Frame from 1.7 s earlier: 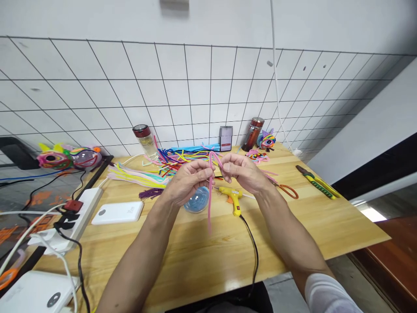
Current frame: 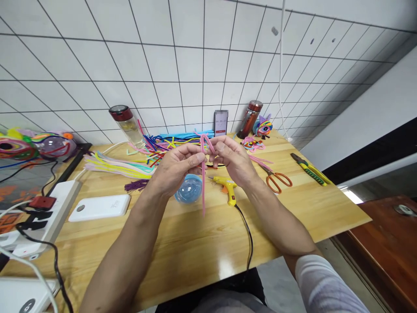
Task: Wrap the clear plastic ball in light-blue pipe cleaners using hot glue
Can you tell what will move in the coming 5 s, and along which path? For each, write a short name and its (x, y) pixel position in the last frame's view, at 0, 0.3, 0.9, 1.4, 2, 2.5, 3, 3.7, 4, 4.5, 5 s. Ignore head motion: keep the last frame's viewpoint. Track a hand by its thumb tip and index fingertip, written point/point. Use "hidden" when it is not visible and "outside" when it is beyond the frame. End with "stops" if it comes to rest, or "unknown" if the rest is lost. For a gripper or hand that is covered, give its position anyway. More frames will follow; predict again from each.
pink pipe cleaner: (203, 167) (204, 167) (203, 160) (209, 167) (208, 168) (212, 172) (211, 173) (209, 172) (209, 170) (207, 171) (206, 175)
left hand: (210, 156)/(203, 156) (211, 158)/(205, 157) (208, 152)/(201, 152) (215, 158)/(208, 159) (216, 159)/(210, 162) (221, 163)/(213, 163) (216, 160)/(213, 157) (216, 158)/(208, 156) (217, 158)/(209, 158) (215, 159)/(208, 160) (214, 162)/(208, 166)
right hand: (216, 144)/(209, 145) (217, 143)/(211, 144) (217, 144)/(210, 145) (223, 141)/(215, 144) (221, 138)/(212, 144) (216, 146)/(216, 141) (213, 150)/(215, 147) (207, 153)/(206, 152) (208, 153)/(208, 152) (213, 154)/(210, 155) (216, 156)/(211, 160)

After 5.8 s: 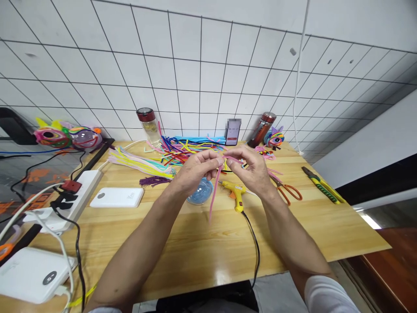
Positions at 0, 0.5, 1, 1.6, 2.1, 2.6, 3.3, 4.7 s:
pink pipe cleaner: (218, 176) (217, 176) (210, 179) (210, 180) (209, 179) (216, 177) (218, 172) (228, 175)
left hand: (230, 161)/(219, 166) (228, 165)/(217, 169) (225, 169)/(216, 174) (228, 167)/(216, 172) (228, 164)/(218, 169) (228, 160)/(217, 166) (227, 153)/(216, 161) (227, 156)/(222, 153)
right hand: (225, 160)/(222, 158) (226, 160)/(223, 163) (227, 163)/(224, 167) (227, 162)/(223, 164) (227, 160)/(224, 163) (226, 160)/(223, 163) (234, 151)/(225, 149) (224, 157)/(223, 156)

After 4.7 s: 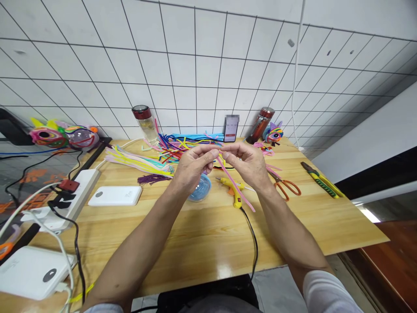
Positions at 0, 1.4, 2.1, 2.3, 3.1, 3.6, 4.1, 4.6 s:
left hand: (223, 151)/(218, 149) (217, 158)/(217, 155) (218, 158)/(218, 155) (219, 158)/(218, 156) (222, 153)/(216, 158) (226, 157)/(218, 161) (222, 155)/(213, 162) (225, 155)/(225, 152)
right hand: (220, 153)/(220, 152) (220, 157)/(221, 163) (221, 157)/(221, 163) (222, 158)/(221, 163) (221, 157)/(223, 164) (222, 159)/(225, 165) (222, 158)/(225, 164) (224, 157)/(227, 163)

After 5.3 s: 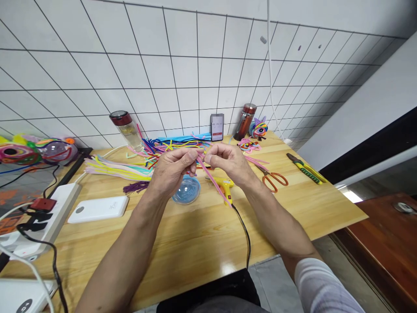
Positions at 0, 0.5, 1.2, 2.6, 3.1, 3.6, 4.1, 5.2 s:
pink pipe cleaner: (205, 170) (208, 166) (204, 170) (209, 171) (206, 169) (204, 171) (203, 173) (189, 158)
left hand: (200, 152)/(202, 154) (205, 156)/(201, 158) (198, 151)/(197, 152) (212, 167)/(206, 166) (209, 162)/(202, 167) (208, 166)/(202, 170) (208, 171)/(201, 173) (188, 152)/(180, 154)
right hand: (203, 159)/(209, 163) (203, 153)/(210, 159) (202, 158)/(206, 162) (208, 153)/(212, 158) (207, 152)/(209, 154) (211, 152)/(214, 156) (214, 152)/(216, 156) (199, 172)/(201, 170)

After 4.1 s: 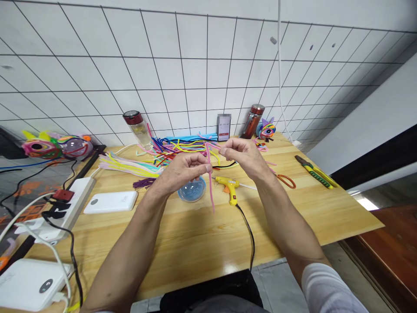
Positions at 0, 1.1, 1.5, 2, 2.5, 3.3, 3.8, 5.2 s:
pink pipe cleaner: (210, 171) (196, 156) (196, 153) (197, 154) (197, 153) (203, 158) (205, 165) (205, 171)
left hand: (215, 169)/(208, 171) (196, 150)/(188, 152) (197, 148)/(191, 151) (198, 150)/(191, 151) (200, 152)/(193, 152) (208, 158)/(200, 157) (212, 167)/(202, 163) (216, 157)/(205, 157)
right hand: (221, 152)/(223, 155) (206, 170)/(208, 169) (206, 170)/(210, 174) (207, 170)/(209, 173) (208, 169)/(208, 170) (207, 152)/(212, 149) (210, 150)/(215, 153) (207, 157)/(211, 161)

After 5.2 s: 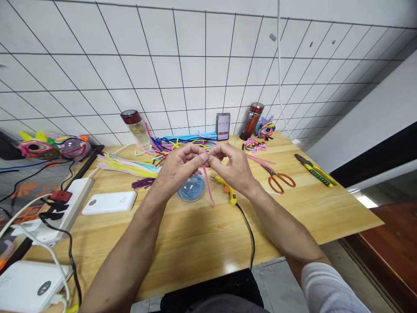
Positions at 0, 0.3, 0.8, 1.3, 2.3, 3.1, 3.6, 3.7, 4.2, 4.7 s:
pink pipe cleaner: (205, 170) (203, 172) (203, 172) (204, 172) (205, 173) (209, 171) (197, 160) (198, 161) (199, 155) (197, 154)
left hand: (216, 157)/(204, 157) (215, 158)/(203, 163) (215, 159)/(204, 164) (210, 157)/(203, 162) (210, 155)/(201, 159) (217, 165)/(204, 166) (200, 148)/(189, 152) (201, 149)/(190, 152) (206, 158)/(197, 157) (205, 156)/(195, 156)
right hand: (207, 156)/(210, 161) (210, 157)/(211, 163) (212, 157)/(212, 164) (215, 158)/(213, 163) (206, 158)/(208, 162) (213, 151)/(214, 156) (202, 165)/(205, 167) (202, 167)/(205, 172) stops

